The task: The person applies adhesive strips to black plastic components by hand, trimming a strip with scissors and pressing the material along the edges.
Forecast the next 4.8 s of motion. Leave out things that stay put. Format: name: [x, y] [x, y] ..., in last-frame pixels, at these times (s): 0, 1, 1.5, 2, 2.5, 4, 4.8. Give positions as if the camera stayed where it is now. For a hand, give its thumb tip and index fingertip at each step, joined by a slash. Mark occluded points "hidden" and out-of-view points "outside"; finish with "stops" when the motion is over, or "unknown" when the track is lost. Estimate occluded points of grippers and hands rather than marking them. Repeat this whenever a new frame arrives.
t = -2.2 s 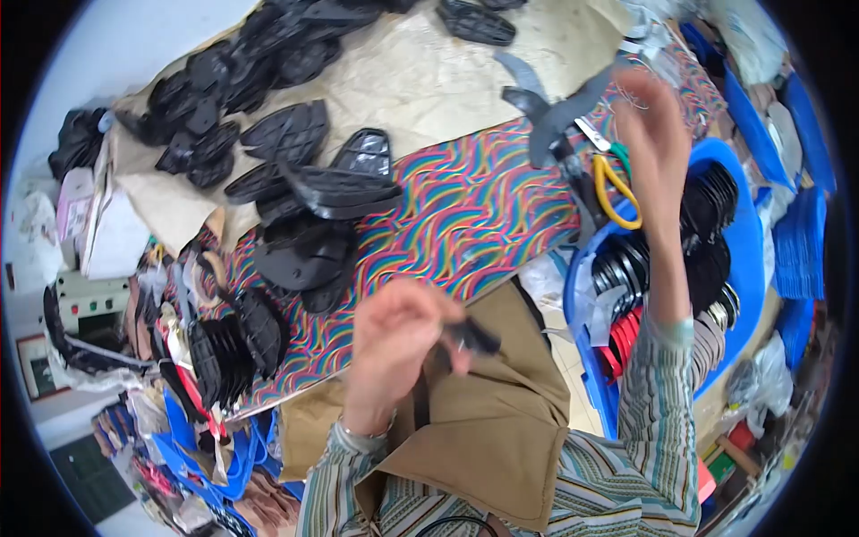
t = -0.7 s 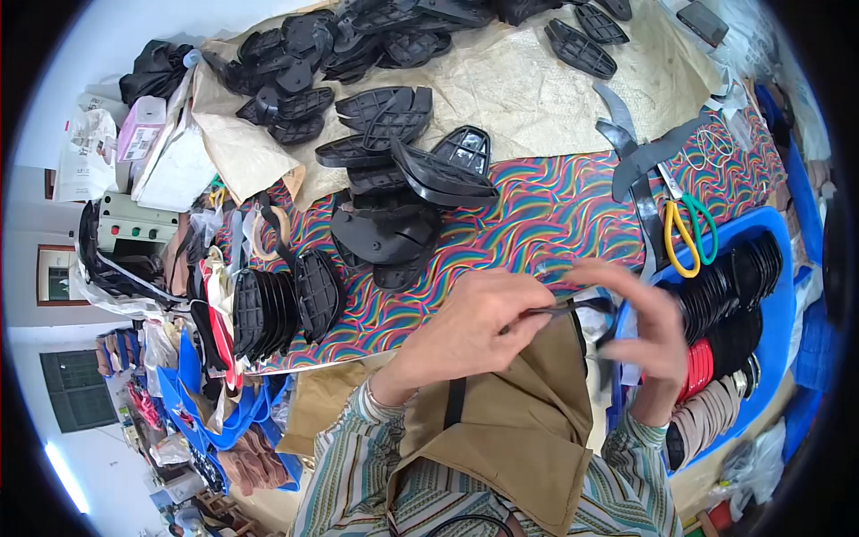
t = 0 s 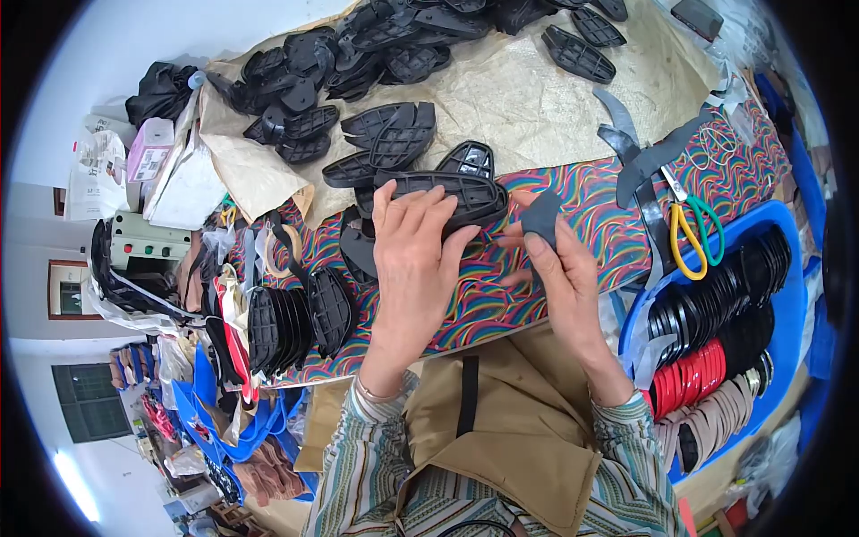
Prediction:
black plastic sole piece with grid ribs: [450, 195] [307, 136] [577, 274] [506, 308] [486, 299] [535, 321] [527, 312]
black plastic sole piece with grid ribs: [470, 215] [470, 215] [524, 210] [530, 220] [569, 212] stops
black strip with grey backing: [541, 220] [478, 278] [607, 229] [603, 279] [636, 267] [563, 270] [556, 284]
left hand: [466, 231]/[453, 204] [267, 151]/[280, 119] [531, 306]/[536, 277] [493, 356]/[502, 350] [474, 304]/[464, 268] [528, 286]/[536, 269] [521, 276]/[530, 271]
right hand: [533, 236]/[511, 225] [509, 284]/[497, 262] [594, 243]/[572, 232] [606, 236]/[588, 222] [645, 209]/[635, 196] [565, 282]/[558, 273] [562, 302]/[549, 282]

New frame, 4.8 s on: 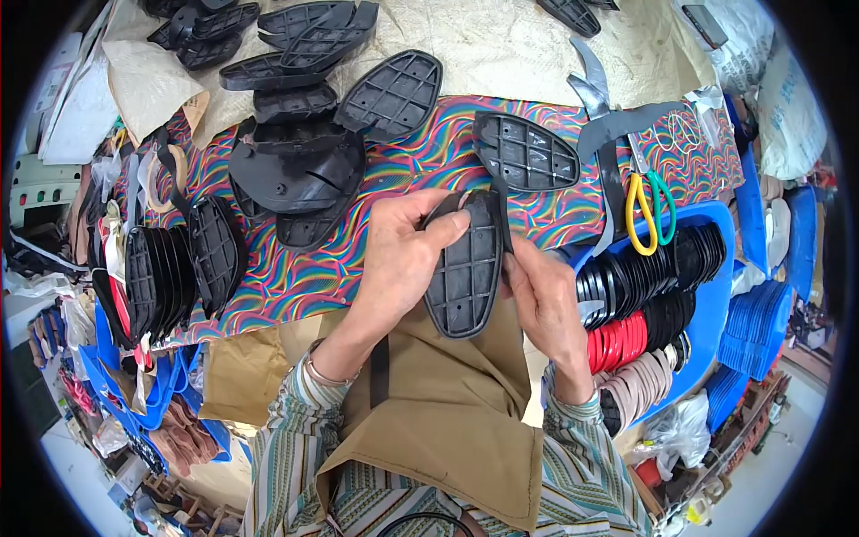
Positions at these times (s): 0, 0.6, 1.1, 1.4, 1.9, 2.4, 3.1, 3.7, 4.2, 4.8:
black plastic sole piece with grid ribs: [464, 266] [475, 251] [483, 245] [484, 262] [425, 349] [467, 352] [482, 337] [488, 295] [499, 254] [519, 241]
black strip with grey backing: [505, 235] [509, 246] [512, 247] [516, 241] [464, 300] [514, 291] [525, 279] [533, 260] [533, 258] [541, 250]
left hand: [466, 221]/[476, 215] [466, 206]/[465, 187] [470, 201]/[464, 175] [449, 249]/[453, 188] [463, 341]/[499, 269] [483, 341]/[514, 257] [499, 328]/[520, 265] [498, 274]/[509, 213] [500, 226]/[499, 162] [515, 220]/[508, 156]
right hand: [510, 259]/[496, 232] [504, 292]/[487, 276] [508, 283]/[494, 262] [518, 278]/[506, 251] [482, 316]/[463, 299] [541, 297]/[542, 280] [544, 291]/[544, 265] [533, 296]/[537, 266] [516, 296]/[515, 269] [511, 305]/[509, 278]

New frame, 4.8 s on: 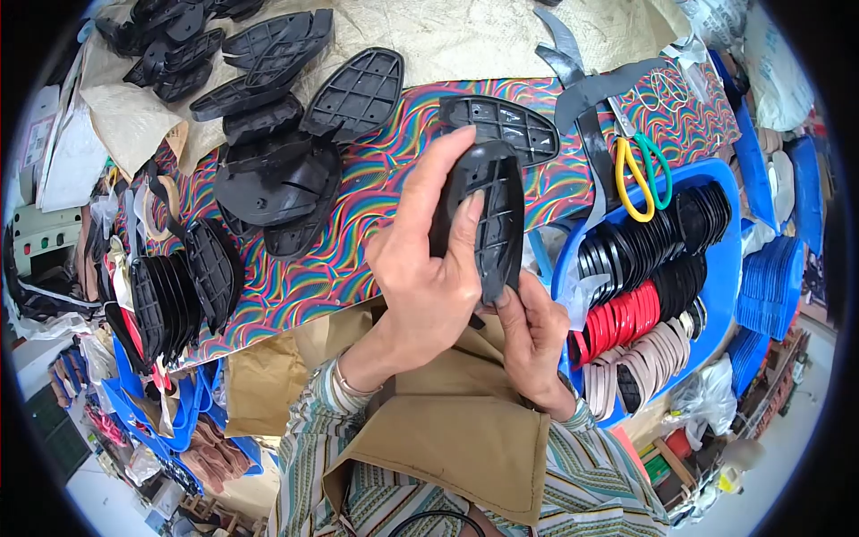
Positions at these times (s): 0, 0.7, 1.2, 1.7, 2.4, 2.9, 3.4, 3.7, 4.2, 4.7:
black plastic sole piece with grid ribs: [486, 222] [479, 222] [479, 239] [487, 245] [502, 237] [509, 238] [516, 234] [521, 224] [502, 259] [478, 309]
black strip with grey backing: [517, 228] [524, 224] [521, 225] [524, 220] [545, 204] [552, 205] [562, 198] [569, 194] [547, 221] [496, 250]
left hand: [480, 201]/[460, 137] [463, 198]/[405, 129] [473, 211]/[436, 147] [484, 217]/[455, 153] [472, 193]/[481, 159] [486, 223]/[485, 173] [493, 245]/[496, 180] [492, 254]/[480, 190] [502, 248]/[496, 173] [501, 285]/[507, 213]
right hand: [497, 289]/[492, 261] [475, 333]/[462, 307] [517, 248]/[516, 232] [514, 241]/[522, 193] [537, 221]/[549, 188] [547, 227]/[555, 194] [556, 220]/[563, 191] [563, 217]/[574, 188] [550, 242]/[553, 208] [521, 245]/[509, 244]

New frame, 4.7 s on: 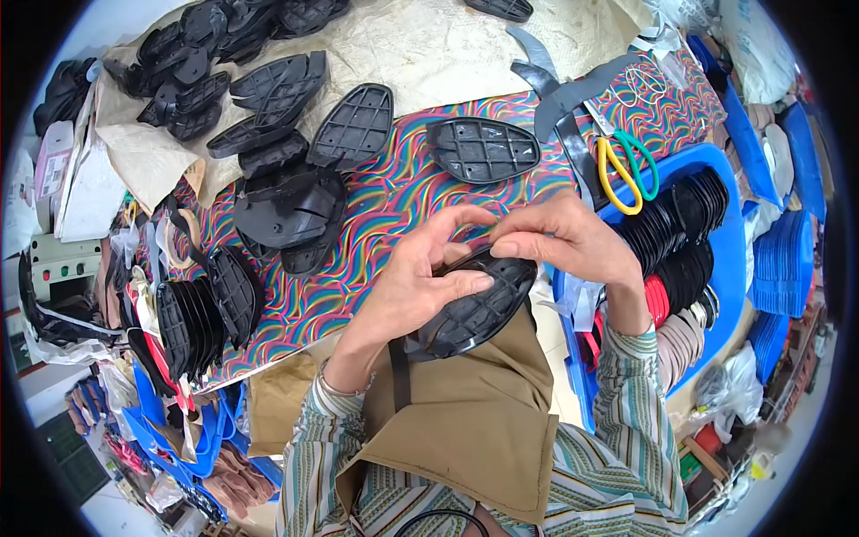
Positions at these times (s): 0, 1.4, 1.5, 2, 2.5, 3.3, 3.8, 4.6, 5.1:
black plastic sole piece with grid ribs: [472, 306] [455, 245] [455, 246] [462, 236] [499, 205] [471, 228] [477, 220] [463, 236] [494, 200]
black strip with grey backing: [483, 252] [460, 238] [461, 237] [461, 230] [497, 237] [471, 226] [477, 219] [465, 231] [452, 202]
left hand: [490, 283]/[491, 219] [448, 249]/[456, 220] [441, 253]/[444, 221] [433, 243]/[423, 230] [431, 234]/[405, 212] [440, 241]/[462, 197] [438, 239]/[467, 206] [449, 254]/[460, 232] [423, 209]/[431, 178]
right hand: [504, 245]/[496, 246] [500, 238]/[489, 211] [499, 239]/[492, 212] [500, 236]/[494, 209] [528, 212]/[535, 184] [491, 228]/[488, 201] [496, 221]/[503, 205] [568, 262]/[570, 260] [552, 211]/[520, 218]

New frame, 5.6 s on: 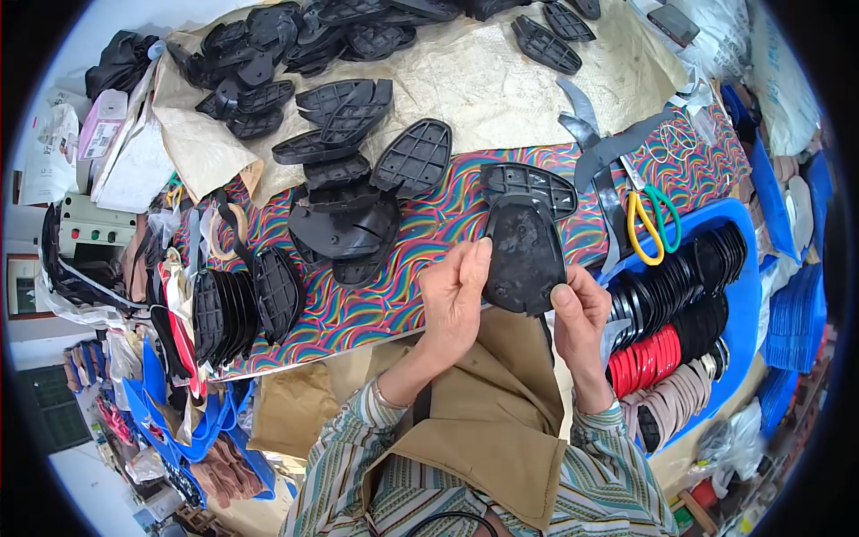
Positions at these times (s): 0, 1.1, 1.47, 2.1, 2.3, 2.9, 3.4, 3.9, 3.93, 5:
black plastic sole piece with grid ribs: [521, 258] [503, 282] [429, 315] [271, 281] [274, 289] stops
black plastic sole piece with grid ribs: [530, 187] [530, 187] [530, 187] [530, 187] [525, 194] [501, 226] [512, 225] [503, 205] [503, 205] [494, 225]
black strip with grey backing: [489, 235] [465, 258] [386, 332] hidden hidden hidden hidden hidden hidden hidden
black strip with grey backing: [615, 146] [615, 146] [615, 146] [615, 146] [615, 146] [615, 146] [622, 145] [651, 159] [649, 162] [641, 306]
left hand: [479, 249]/[493, 258] [475, 259]/[475, 213] [393, 416]/[367, 232] [276, 266]/[250, 241] [460, 268]/[452, 220] [468, 223]/[481, 168] [494, 226]/[503, 189] [553, 235]/[564, 226] [559, 233]/[572, 227] [479, 229]/[465, 190]
right hand: [560, 289]/[546, 285] [545, 300]/[526, 297] [489, 307]/[460, 298] [555, 235]/[553, 224] [565, 197]/[567, 175] [615, 191]/[614, 164] [622, 166]/[614, 144] [664, 162]/[662, 144] [660, 174]/[656, 155] [661, 292]/[637, 285]

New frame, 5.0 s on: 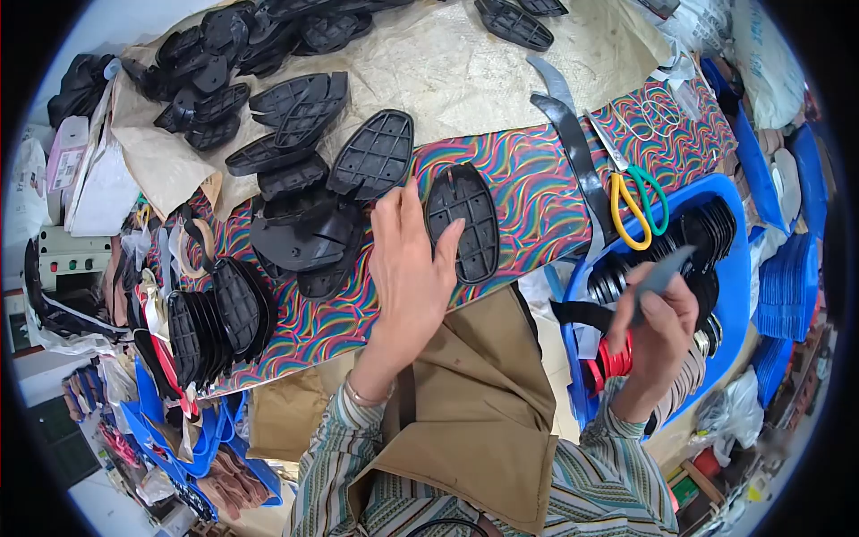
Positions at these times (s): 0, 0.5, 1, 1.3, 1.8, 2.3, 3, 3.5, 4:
black plastic sole piece with grid ribs: [463, 223] [480, 249] [493, 255] [491, 254] [484, 246] [483, 239] [445, 354] [474, 355] [472, 335]
black strip with grey backing: [631, 298] [534, 227] [531, 220] [525, 222] [524, 234] [520, 230] [466, 308] [496, 298] [509, 284]
left hand: [447, 226]/[428, 187] [481, 240]/[466, 198] [491, 244]/[491, 206] [490, 244]/[492, 210] [479, 233]/[474, 196] [473, 228]/[456, 194] [482, 357]/[501, 275] [499, 344]/[505, 272] [484, 319]/[492, 267]
right hand: [654, 289]/[626, 281] [533, 219]/[519, 224] [529, 222]/[520, 218] [529, 227]/[520, 220] [518, 279]/[504, 260] [525, 286]/[509, 266] [503, 316]/[480, 300] [542, 290]/[528, 269] [534, 305]/[529, 284]

